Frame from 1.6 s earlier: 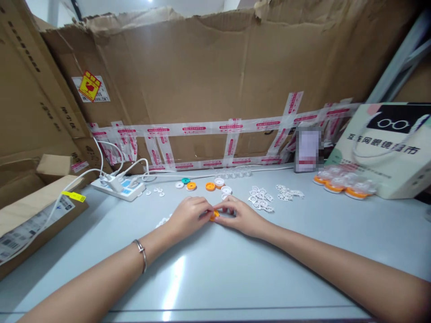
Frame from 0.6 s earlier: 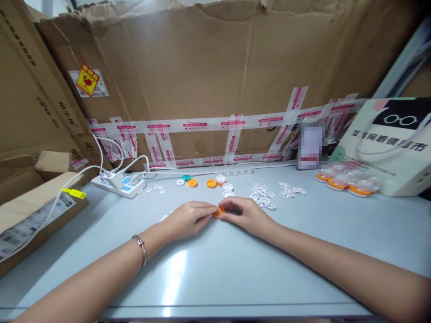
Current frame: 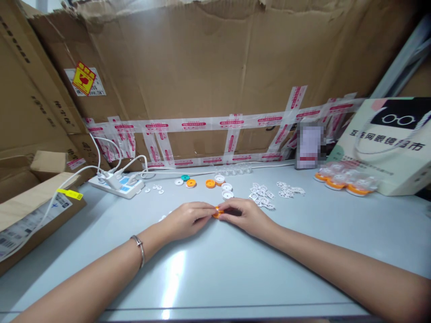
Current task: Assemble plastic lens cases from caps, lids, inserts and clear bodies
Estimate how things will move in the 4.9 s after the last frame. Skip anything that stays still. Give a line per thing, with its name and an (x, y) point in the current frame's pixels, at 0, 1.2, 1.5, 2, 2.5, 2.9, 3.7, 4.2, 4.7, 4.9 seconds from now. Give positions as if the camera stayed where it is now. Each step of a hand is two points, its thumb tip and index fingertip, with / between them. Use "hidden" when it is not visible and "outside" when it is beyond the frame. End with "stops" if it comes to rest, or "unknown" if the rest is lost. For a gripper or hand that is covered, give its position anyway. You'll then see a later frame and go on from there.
left hand: (210, 217)/(222, 215) (178, 215)/(180, 213) (175, 211)/(178, 214) (212, 212)/(217, 214) (212, 210)/(215, 208) (213, 209)/(214, 208) (182, 201)/(183, 204) (165, 211)/(167, 211) (169, 212)/(169, 212) (170, 211)/(171, 213)

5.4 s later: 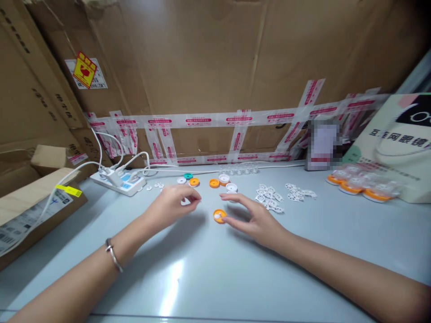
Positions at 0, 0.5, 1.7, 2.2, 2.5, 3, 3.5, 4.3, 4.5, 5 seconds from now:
orange round cap: (220, 216) (221, 214) (224, 216) (223, 216) (223, 215) (223, 216) (224, 210) (224, 212) (224, 213) (225, 209)
small white insert: (217, 217) hidden hidden hidden (221, 216) (219, 218) (221, 213) (222, 216) (222, 217) (224, 212)
small white insert: hidden (226, 208) (225, 214) (225, 214) (226, 213) (226, 215) (227, 206) (227, 208) (227, 216) (234, 226)
left hand: (196, 202)/(200, 205) (221, 216)/(220, 212) (218, 218)/(227, 222) (217, 219)/(227, 222) (217, 219)/(228, 220) (217, 219)/(222, 212) (220, 215)/(218, 211) (221, 217)/(222, 208) (223, 218)/(227, 213) (223, 215)/(225, 200)
right hand: (225, 220)/(221, 202) (229, 210)/(225, 211) (234, 217)/(224, 218) (234, 217)/(225, 219) (235, 215)/(225, 216) (226, 222)/(220, 214) (227, 218)/(222, 200) (227, 218)/(220, 206) (227, 218)/(221, 204) (226, 208)/(224, 207)

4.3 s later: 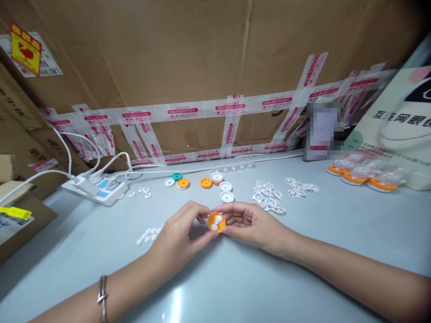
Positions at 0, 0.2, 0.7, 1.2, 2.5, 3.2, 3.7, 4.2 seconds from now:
orange round cap: (216, 223) (216, 225) (217, 219) (229, 212) (226, 225) (226, 220) (240, 198) (235, 204)
white round lid: (227, 197) (227, 197) (227, 197) (227, 197) (227, 197) (227, 197) (226, 197) (215, 204)
small white insert: (214, 227) (214, 229) (216, 223) (229, 218) (226, 230) (227, 225) (240, 203) (234, 208)
small white insert: (219, 219) (219, 230) (229, 242) (231, 246) (225, 219) (227, 216) (242, 195) (237, 200)
left hand: (212, 230)/(213, 219) (214, 232)/(219, 224) (215, 227)/(217, 208) (228, 248)/(235, 248) (225, 215)/(221, 217) (219, 200)/(216, 202) (238, 205)/(229, 198) (216, 209)/(223, 195)
right hand: (220, 232)/(211, 214) (220, 232)/(212, 212) (217, 221)/(216, 217) (227, 212)/(225, 205) (224, 227)/(222, 212) (228, 219)/(226, 213) (243, 195)/(237, 190) (239, 203)/(231, 195)

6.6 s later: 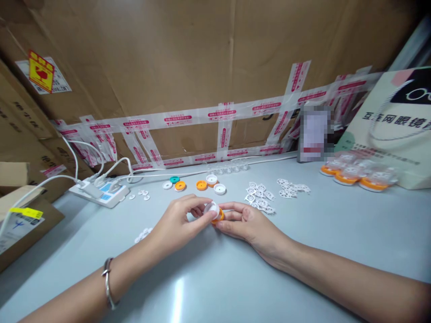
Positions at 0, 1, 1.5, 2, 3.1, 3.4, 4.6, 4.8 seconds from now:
orange round cap: (218, 216) (214, 230) (216, 233) stops
white round lid: (212, 211) hidden hidden (189, 212) (191, 215) (198, 223) (210, 230) (210, 231)
left hand: (216, 211)/(217, 207) (207, 228)/(212, 226) (212, 234)/(211, 236) (202, 232)/(203, 238) (191, 227)/(199, 212) (198, 229)/(204, 218) (209, 242)/(216, 228) (209, 241)/(218, 228)
right hand: (214, 223)/(214, 210) (219, 240)/(211, 226) (214, 242)/(212, 233) (214, 240)/(209, 232) (216, 242)/(207, 232) (217, 245)/(207, 230) (216, 247)/(212, 232) (217, 247)/(212, 231)

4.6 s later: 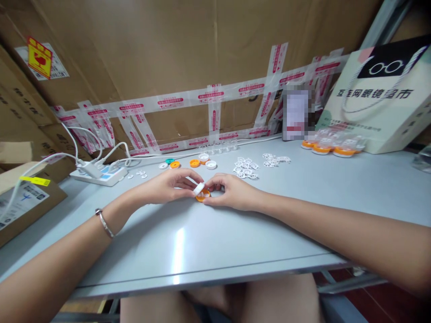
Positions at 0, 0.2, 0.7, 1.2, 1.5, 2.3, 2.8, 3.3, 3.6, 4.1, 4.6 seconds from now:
orange round cap: (203, 195) (203, 194) (204, 196) (204, 196) (204, 197) (205, 180) (205, 176) (206, 179) (206, 178) (205, 178) (202, 177)
white round lid: (199, 188) (198, 189) (202, 193) (203, 192) (203, 194) (200, 180) (201, 176) (202, 179) (202, 178) (201, 178) (199, 173)
left hand: (197, 195)/(203, 186) (197, 194)/(205, 186) (200, 198)/(209, 192) (201, 199)/(209, 196) (200, 198)/(210, 196) (203, 190)/(203, 177) (201, 184)/(204, 169) (201, 184)/(207, 176) (200, 184)/(205, 174) (202, 185)/(203, 175) (200, 180)/(208, 165)
right hand: (204, 203)/(202, 194) (205, 202)/(201, 193) (204, 203)/(203, 195) (206, 202)/(205, 197) (206, 202)/(206, 197) (206, 184)/(203, 173) (208, 173)/(201, 171) (208, 176)/(203, 176) (208, 175)/(203, 174) (208, 175)/(201, 174) (206, 172)/(200, 166)

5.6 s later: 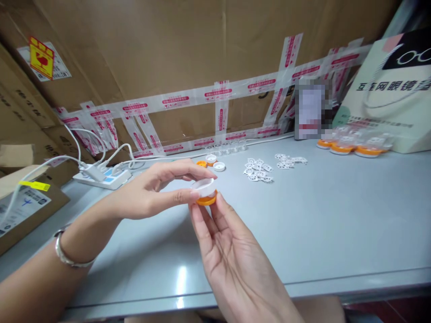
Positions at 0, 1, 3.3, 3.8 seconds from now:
orange round cap: (206, 197) (236, 217) (233, 214) (226, 210)
white round lid: (204, 188) (199, 206) (198, 202) (210, 192)
small white insert: hidden (243, 216) (240, 214) (233, 210)
small white insert: hidden (229, 212) (225, 213) (220, 209)
left hand: (202, 194)/(216, 182) (206, 198)/(214, 190) (200, 207)/(203, 201) (204, 205)/(218, 183)
right hand: (215, 192)/(212, 184) (242, 213)/(234, 210) (240, 212)/(231, 206) (238, 211)/(228, 204)

